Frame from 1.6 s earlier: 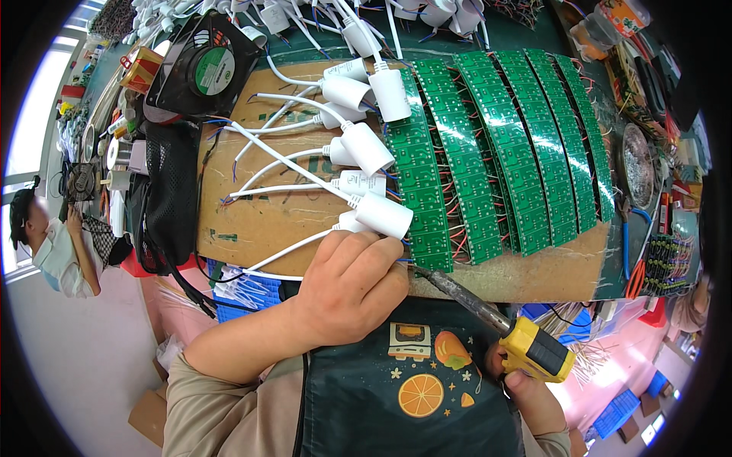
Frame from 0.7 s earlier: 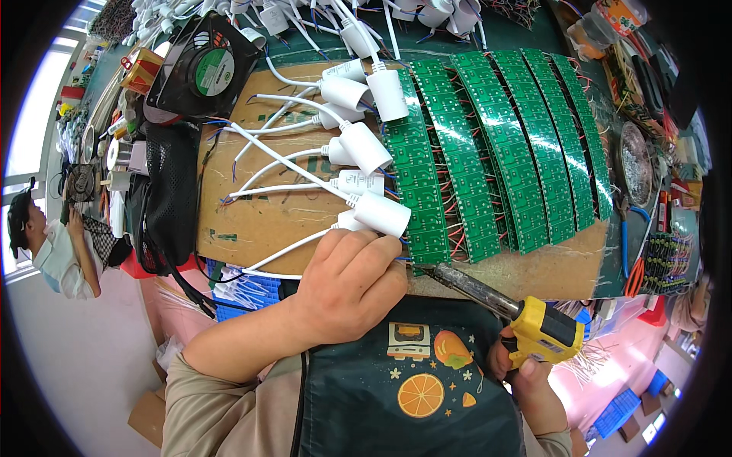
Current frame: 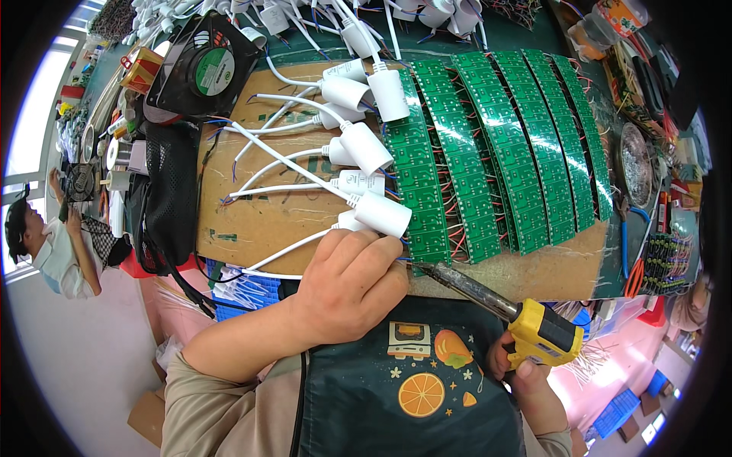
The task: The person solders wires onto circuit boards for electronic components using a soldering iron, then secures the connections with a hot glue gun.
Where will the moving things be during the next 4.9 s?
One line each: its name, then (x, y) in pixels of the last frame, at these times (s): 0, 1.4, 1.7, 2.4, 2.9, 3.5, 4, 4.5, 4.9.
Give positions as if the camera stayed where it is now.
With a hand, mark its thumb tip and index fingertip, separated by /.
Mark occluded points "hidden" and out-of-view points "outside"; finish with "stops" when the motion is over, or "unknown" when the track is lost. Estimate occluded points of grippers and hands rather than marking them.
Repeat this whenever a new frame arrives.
yellow soldering gun: (535, 328) (645, 204) (652, 208) stops
green circuit board strip with attached white sockets: (416, 169) (416, 169) (416, 169) (416, 169) (406, 182) (415, 186) (71, 196) hidden (163, 321)
right hand: (525, 371)/(501, 335) (656, 214)/(624, 215) (686, 241)/(666, 245) (526, 327)/(576, 284) (443, 296)/(448, 265) (455, 280)/(456, 239) (464, 284)/(468, 238) (501, 261)/(495, 217) (512, 258)/(505, 215)

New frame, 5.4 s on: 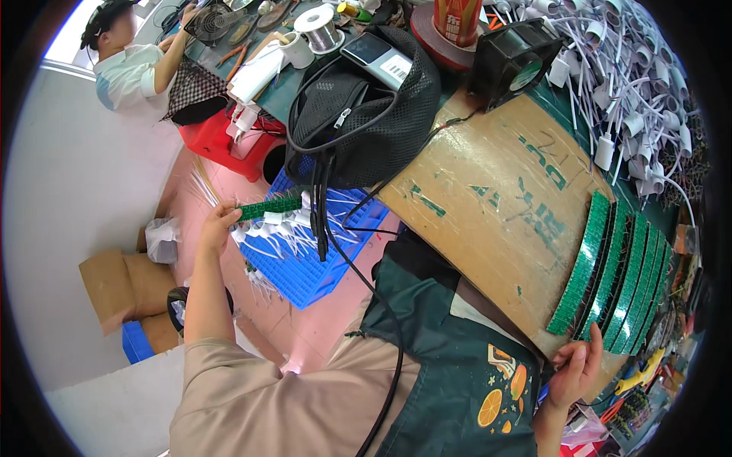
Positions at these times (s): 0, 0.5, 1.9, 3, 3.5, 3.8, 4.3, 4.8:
white lamp socket with cord: hidden hidden (666, 183) (587, 274) (568, 300) (572, 297) (571, 289) (572, 199)
left hand: (239, 210)/(238, 203) (243, 209)/(245, 201) (661, 192)/(670, 172) (553, 309)/(587, 286) (557, 306)/(592, 301) (555, 318)/(592, 308) (555, 310)/(584, 303) (566, 219)/(585, 211)
right hand: (582, 348)/(592, 322) (582, 349)/(594, 325) (627, 412)/(635, 401) (577, 298)/(588, 264) (562, 322)/(559, 315) (568, 329)/(563, 327) (591, 347)/(583, 347) (623, 397)/(608, 403)

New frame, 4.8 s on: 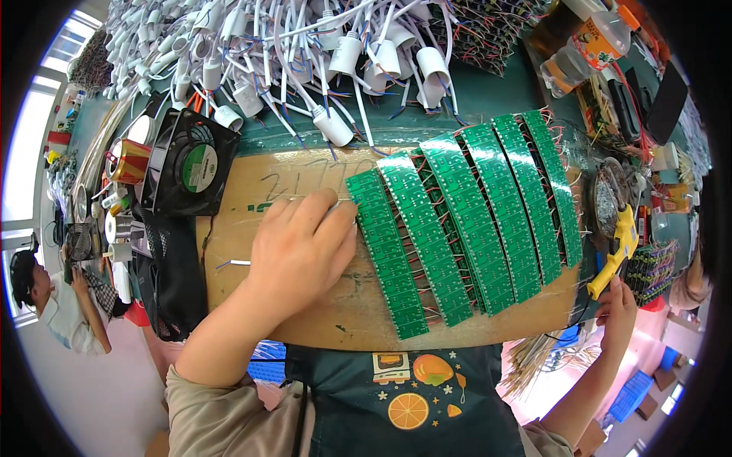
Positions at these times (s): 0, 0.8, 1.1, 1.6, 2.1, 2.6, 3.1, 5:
yellow soldering gun: (626, 232) (653, 269) (600, 286) (519, 261) (506, 253) (488, 245) (490, 239) (493, 230)
white lamp socket with cord: (329, 213) (313, 190) (319, 187) (308, 199) (294, 195) (319, 188) (323, 197) (328, 197)
left hand: (344, 231)/(352, 209) (333, 201)/(334, 189) (338, 192)/(340, 181) (330, 195)/(326, 170) (308, 195)/(304, 184) (336, 194)/(337, 179) (340, 193)/(338, 185) (340, 188)/(334, 186)
right hand: (618, 274)/(607, 287) (635, 309)/(629, 270) (577, 356)/(556, 276) (480, 334)/(478, 258) (472, 327)/(466, 315) (451, 312)/(458, 258) (454, 303)/(461, 250) (464, 284)/(463, 248)

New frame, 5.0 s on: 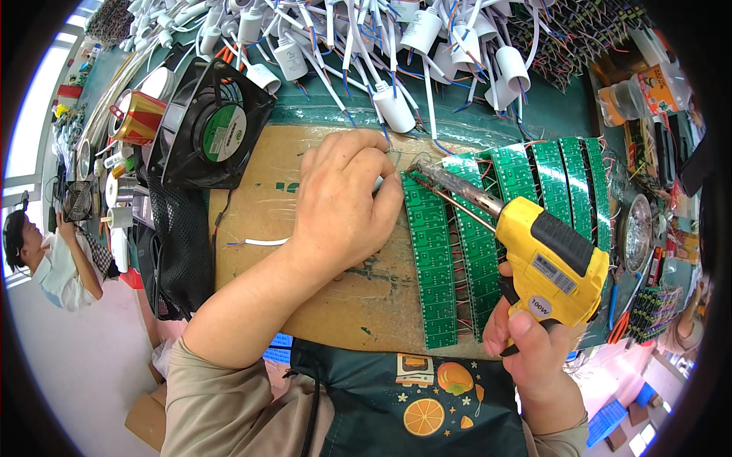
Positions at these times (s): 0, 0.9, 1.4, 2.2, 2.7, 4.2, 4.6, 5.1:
yellow soldering gun: (542, 251) (538, 252) (537, 251) (605, 272) (649, 309) (633, 316) (631, 328) (627, 348)
white lamp socket with cord: (373, 185) (372, 185) (373, 185) (376, 185) (356, 184) (371, 167) stops
white lamp socket with cord: (393, 109) (393, 109) (393, 109) (393, 109) (393, 109) (351, 225) (355, 211) (372, 199)
right hand: (515, 308)/(508, 264) (512, 309)/(505, 277) (510, 311)/(503, 279) (573, 328)/(556, 269) (631, 330)/(639, 307) (607, 324)/(616, 294) unknown

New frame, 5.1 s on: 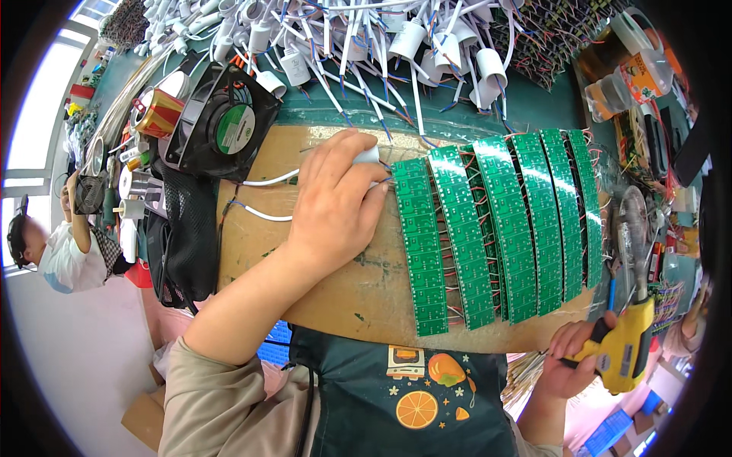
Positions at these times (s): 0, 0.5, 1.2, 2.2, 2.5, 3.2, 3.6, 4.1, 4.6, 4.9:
yellow soldering gun: (627, 337) (536, 311) (528, 274) (529, 270) (534, 282) (532, 285) (526, 285) (521, 283) (519, 279) (528, 282)
right hand: (591, 361)/(607, 304) (485, 377)/(484, 325) (485, 333)/(488, 284) (492, 325)/(489, 282) (496, 338)/(495, 284) (488, 339)/(491, 287) (482, 341)/(488, 287) (476, 339)/(481, 292) (478, 335)/(479, 300) (485, 337)/(486, 293)

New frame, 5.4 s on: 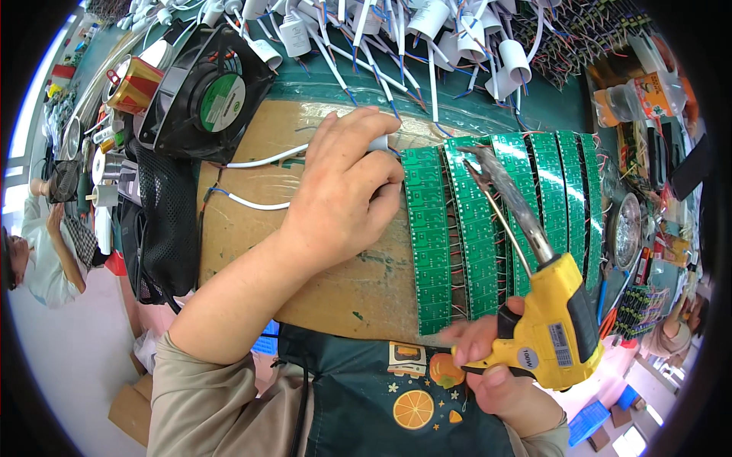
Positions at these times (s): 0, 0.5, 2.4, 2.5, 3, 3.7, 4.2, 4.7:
yellow soldering gun: (560, 308) (528, 297) (536, 292) (541, 295) (647, 326) (626, 309) stops
white lamp socket with cord: (371, 181) (364, 156) (367, 164) (368, 164) (345, 161) (346, 160) (347, 161) (340, 163)
left hand: (386, 182)/(390, 175) (364, 169)/(371, 134) (385, 181)/(392, 172) (387, 181)/(393, 173) (359, 177)/(364, 172) (353, 175)/(356, 170) (355, 178)/(359, 173) (351, 181)/(356, 174)
right hand: (494, 372)/(502, 285) (457, 362)/(476, 278) (477, 352)/(487, 290) (482, 354)/(491, 291) (628, 342)/(629, 309) (612, 317)/(604, 307) (616, 320)/(608, 309) (614, 317)/(608, 301)

